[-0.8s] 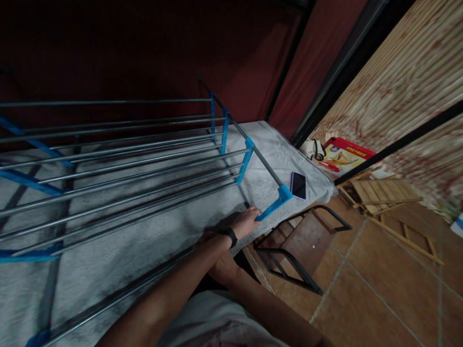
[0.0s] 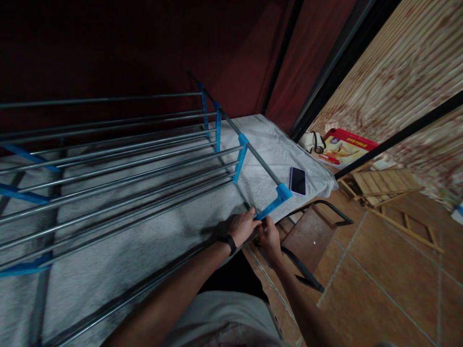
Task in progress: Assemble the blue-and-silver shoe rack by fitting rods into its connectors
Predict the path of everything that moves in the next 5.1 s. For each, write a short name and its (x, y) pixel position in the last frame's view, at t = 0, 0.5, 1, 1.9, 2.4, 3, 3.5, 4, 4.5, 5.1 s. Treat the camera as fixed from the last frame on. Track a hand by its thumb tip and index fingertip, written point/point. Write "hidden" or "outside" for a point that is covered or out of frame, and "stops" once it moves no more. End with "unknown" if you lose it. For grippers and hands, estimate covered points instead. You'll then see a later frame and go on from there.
blue-and-silver shoe rack: (145, 175) (145, 177) (145, 178) (158, 187) (163, 186) (165, 187) (165, 186) (167, 187) (167, 186) (157, 191)
left hand: (259, 222)/(256, 218) (259, 223)/(257, 226) (253, 225)/(256, 227) (223, 251)/(221, 246) (215, 257)/(211, 258) (216, 257)/(213, 256) (215, 257)/(213, 257) (214, 258)/(213, 256) outside/(109, 340) outside

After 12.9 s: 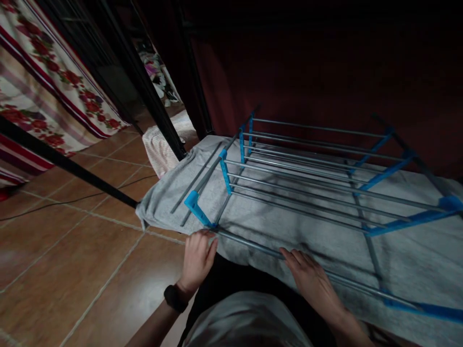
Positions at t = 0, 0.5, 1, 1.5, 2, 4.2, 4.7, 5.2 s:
blue-and-silver shoe rack: (297, 193) (296, 191) (293, 189) (292, 188) (293, 188) (291, 181) stops
silver metal rod: (286, 258) (285, 257) (285, 256) (286, 257) (287, 258) (274, 247) hidden hidden
left hand: (215, 240)/(214, 235) (209, 233)/(213, 226) (212, 230)/(213, 226) (213, 230)/(214, 226) (213, 229)/(217, 226) (278, 274)/(293, 268) unknown
right hand: (292, 266)/(280, 251) (298, 267)/(281, 253) (301, 266)/(283, 251) (301, 266)/(282, 250) (294, 265)/(282, 250) (396, 306)/(389, 295) stops

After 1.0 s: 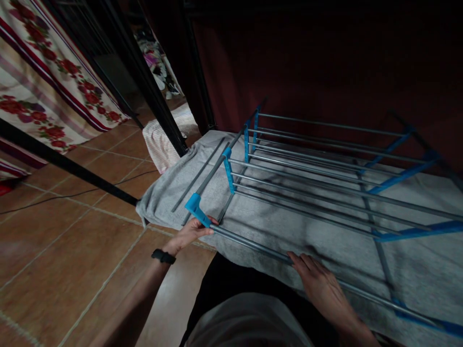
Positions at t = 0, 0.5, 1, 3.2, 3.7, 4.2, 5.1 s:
blue-and-silver shoe rack: (301, 191) (300, 190) (301, 190) (295, 180) stops
silver metal rod: (289, 259) (291, 261) (291, 262) (281, 250) hidden hidden (281, 250)
left hand: (214, 232)/(215, 227) (215, 232)/(216, 227) (215, 231)/(219, 227) (283, 278)/(298, 273) unknown
right hand: (308, 272)/(288, 256) (308, 273)/(287, 255) (300, 271)/(287, 254) (408, 318)/(399, 305) (408, 316)/(398, 309) (407, 318)/(398, 307) (406, 320)/(396, 308)

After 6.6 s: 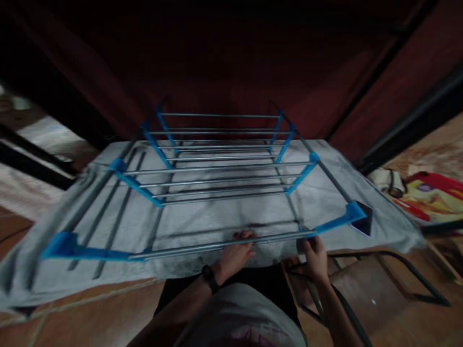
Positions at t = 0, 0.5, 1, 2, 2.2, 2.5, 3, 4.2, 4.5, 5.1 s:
blue-and-silver shoe rack: (223, 179) (234, 181) (231, 181) (223, 181) (215, 181) (215, 181) (221, 178) (221, 180) (224, 179) (223, 174)
left hand: (251, 252)/(255, 243) (140, 277)/(138, 271) (145, 265)/(144, 257) (131, 264)/(133, 260) (65, 225)/(76, 220) (101, 158)/(111, 159) (133, 159)/(138, 168) (127, 156)/(135, 170) (128, 156)/(134, 168) (131, 158)/(140, 161)

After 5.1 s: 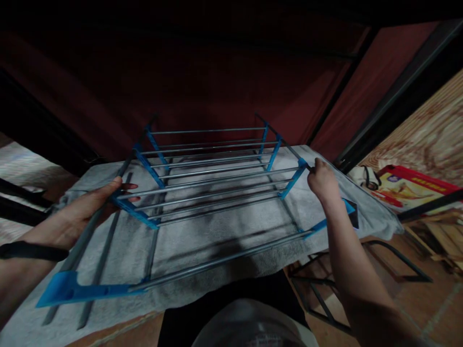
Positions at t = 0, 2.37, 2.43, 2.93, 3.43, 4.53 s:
silver metal rod: (109, 243) (109, 232) (110, 232) (81, 245) (30, 267) (214, 287)
left hand: (125, 182)/(133, 184) (120, 263)/(124, 258) (119, 264)/(124, 257) unknown
right hand: (310, 169)/(309, 160) (244, 281)/(228, 281) (244, 288)/(226, 290) (247, 281)/(228, 278) (246, 281)/(228, 278) (264, 249)/(259, 243)

